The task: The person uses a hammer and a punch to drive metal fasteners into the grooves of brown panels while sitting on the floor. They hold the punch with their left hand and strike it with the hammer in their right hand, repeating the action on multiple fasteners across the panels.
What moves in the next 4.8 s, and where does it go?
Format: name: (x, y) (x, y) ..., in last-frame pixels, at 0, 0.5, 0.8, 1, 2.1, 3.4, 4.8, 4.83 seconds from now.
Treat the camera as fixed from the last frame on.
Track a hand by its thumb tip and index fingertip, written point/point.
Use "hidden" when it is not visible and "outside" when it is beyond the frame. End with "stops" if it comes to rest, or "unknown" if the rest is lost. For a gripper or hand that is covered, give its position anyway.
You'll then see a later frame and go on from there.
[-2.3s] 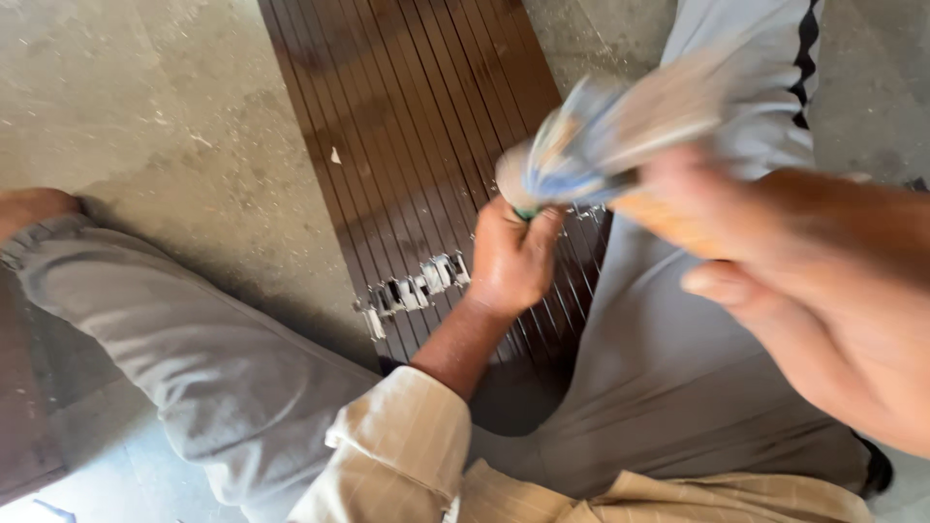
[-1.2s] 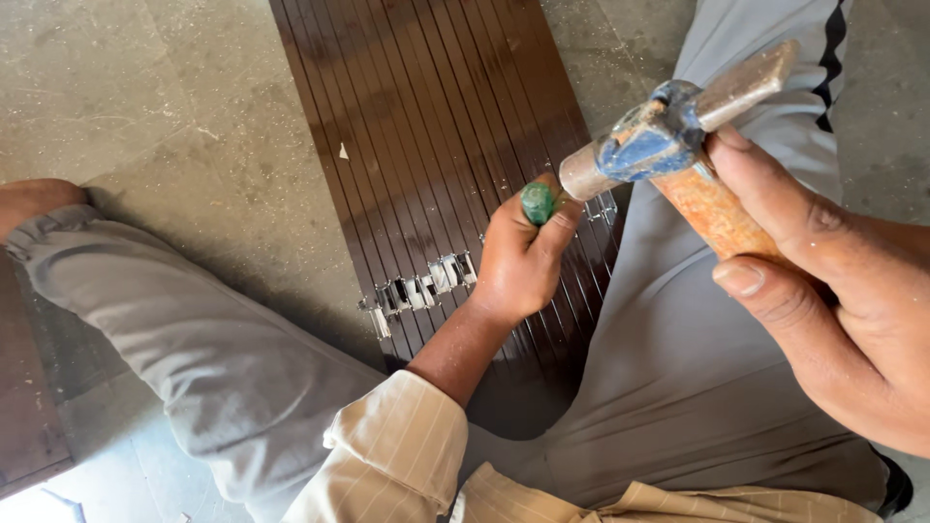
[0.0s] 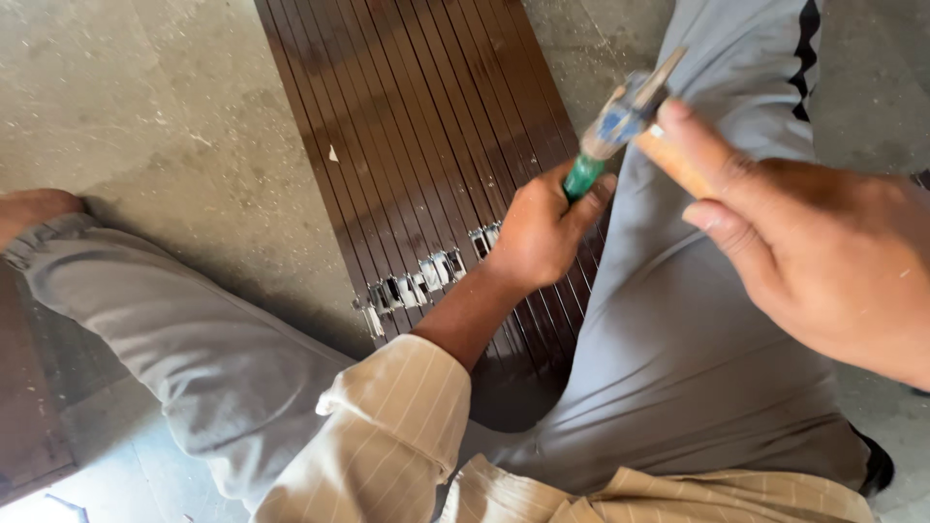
hammer with blue head and wooden handle: (647, 134) (722, 126) (720, 122) (697, 127) (576, 170) (646, 122) (712, 111) (713, 111)
green-handled punch: (581, 179) (492, 154) (508, 160) (520, 164) (547, 198) (586, 173) (520, 149) (521, 149)
left hand: (611, 184)/(600, 186) (535, 142)/(515, 186) (552, 149)/(530, 190) (562, 156)/(539, 192) (589, 184)/(587, 191) (619, 177)/(605, 185) (561, 140)/(537, 182) (565, 141)/(541, 182)
right hand: (720, 216)/(691, 124) (758, 219)/(772, 110) (744, 214)/(754, 102) (735, 214)/(743, 106) (656, 239)/(602, 144) (733, 187)/(735, 77) (752, 200)/(761, 95) (751, 199)/(759, 95)

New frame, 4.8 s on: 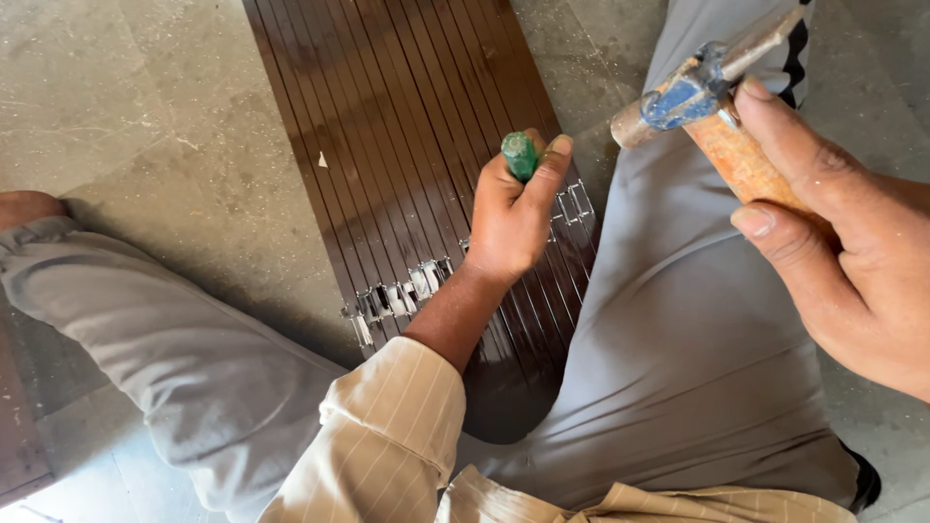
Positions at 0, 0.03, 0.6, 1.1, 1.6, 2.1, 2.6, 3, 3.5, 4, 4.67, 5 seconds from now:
hammer with blue head and wooden handle: (712, 119) (713, 119) (665, 148) (680, 166) (622, 170) (744, 121) (732, 120) (708, 127) (674, 160) (562, 181) (647, 146) (646, 144)
green-handled punch: (520, 155) (522, 156) (561, 177) (561, 193) (571, 198) (514, 256) (490, 183) (504, 189) (526, 189) (546, 208) stops
left hand: (562, 147)/(538, 188) (565, 148)/(541, 189) (603, 172)/(582, 192) (606, 181)/(613, 167) (613, 187)/(616, 169) (557, 221)/(538, 249) (538, 163)/(519, 199) (553, 165)/(526, 204) (565, 180)/(567, 178) (576, 205)/(586, 189) (590, 200)/(560, 227) (590, 202)/(557, 228)
right hand: (753, 207)/(760, 104) (751, 207)/(759, 104) (695, 232)/(650, 144) (694, 272)/(662, 169) (684, 258)/(654, 156) (771, 227)/(795, 107) (763, 234)/(786, 111) (744, 223)/(759, 105) (692, 242)/(696, 150) (645, 256)/(593, 181) (703, 239)/(694, 129) (696, 236)/(689, 123)

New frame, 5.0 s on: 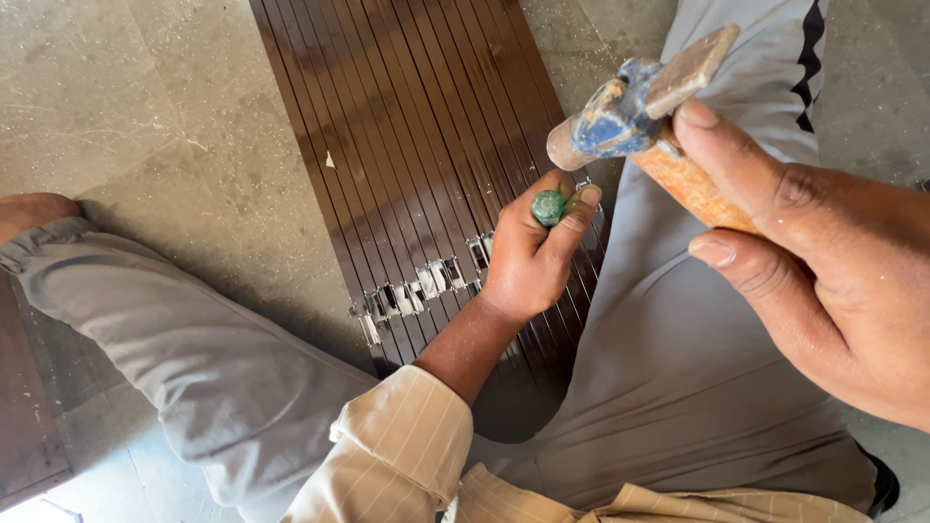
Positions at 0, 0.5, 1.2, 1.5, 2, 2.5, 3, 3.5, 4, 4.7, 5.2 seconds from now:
hammer with blue head and wooden handle: (651, 142) (583, 183) (729, 99) (700, 118) (602, 85) (808, 41) (624, 114) (740, 68) (712, 109) (651, 140) (684, 93)
green-handled punch: (549, 208) (554, 212) (541, 162) (539, 147) (567, 140) (569, 146) (561, 167) (568, 172) (525, 148) (527, 178) (535, 199)
left hand: (593, 199)/(559, 226) (593, 208)/(594, 210) (586, 150)/(553, 188) (585, 138)/(554, 174) (607, 145)/(596, 157) (609, 143)/(583, 173) (599, 167)/(602, 162) (604, 160)/(576, 192) (568, 132)/(538, 174) (575, 165)/(587, 161) (582, 173)/(552, 199)
right hand: (703, 238)/(696, 121) (702, 271)/(666, 190) (774, 210)/(788, 74) (753, 228)/(756, 95) (683, 198)/(652, 73) (692, 195)/(701, 76) (708, 214)/(660, 101) (718, 222)/(737, 96) (734, 216)/(763, 82) (674, 245)/(648, 156) (733, 207)/(753, 62)

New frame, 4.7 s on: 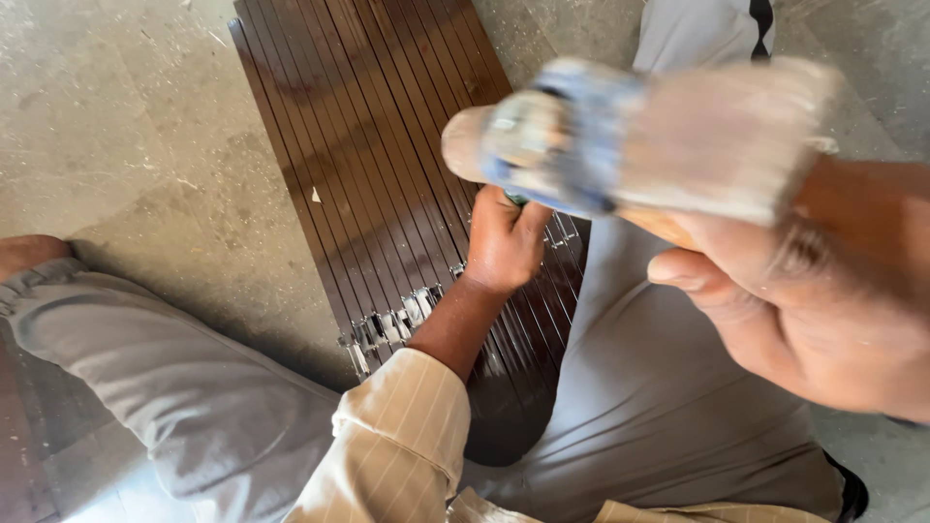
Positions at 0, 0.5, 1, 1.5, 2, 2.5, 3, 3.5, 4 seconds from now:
hammer with blue head and wooden handle: (618, 167) (645, 126) (654, 136) (635, 144) (580, 200) (697, 144) (682, 146) (626, 150) (613, 142)
green-handled punch: (514, 199) (522, 219) (528, 214) (533, 218) (531, 208) (528, 199) (546, 195) (563, 187) (563, 184)
left hand: (559, 187)/(571, 183) (565, 195)/(538, 219) (571, 204)/(545, 231) (576, 206)/(554, 231) (575, 212)/(581, 206) (572, 185)/(545, 218) (587, 183)/(565, 211) (596, 185)/(596, 188) (602, 183)/(599, 189)
right hand: (645, 259)/(613, 181) (696, 225)/(698, 101) (695, 228)/(694, 114) (678, 236)/(675, 119) (664, 283)/(609, 214) (740, 250)/(748, 131) (729, 246)/(726, 129) (671, 235)/(619, 139) (681, 247)/(633, 147)

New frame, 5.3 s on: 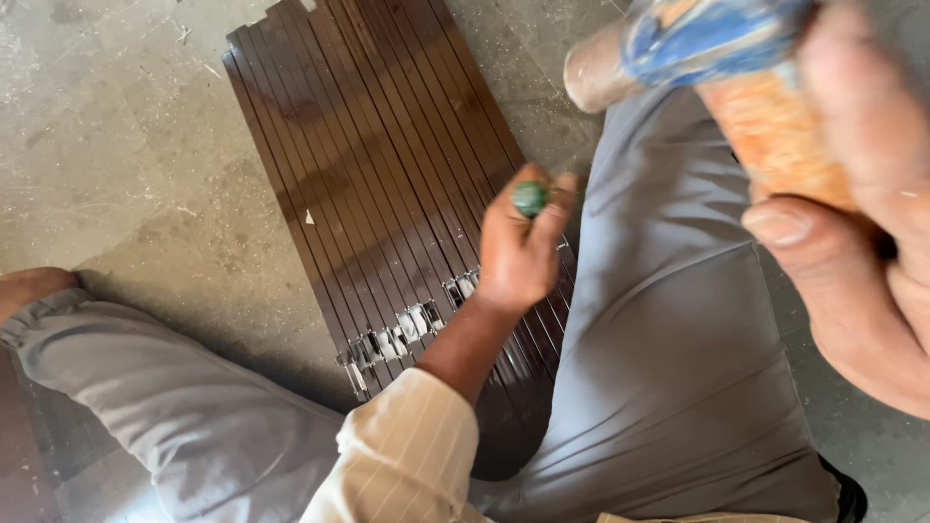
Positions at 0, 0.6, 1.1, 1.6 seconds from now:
hammer with blue head and wooden handle: (734, 76) (677, 111) (672, 136) (546, 190)
left hand: (572, 184)/(549, 215) (557, 176)/(531, 209) (565, 182)/(543, 208) (564, 198)/(560, 175)
right hand: (769, 185)/(817, 35) (709, 216)/(730, 77) (706, 256)/(718, 144) (639, 257)/(575, 205)

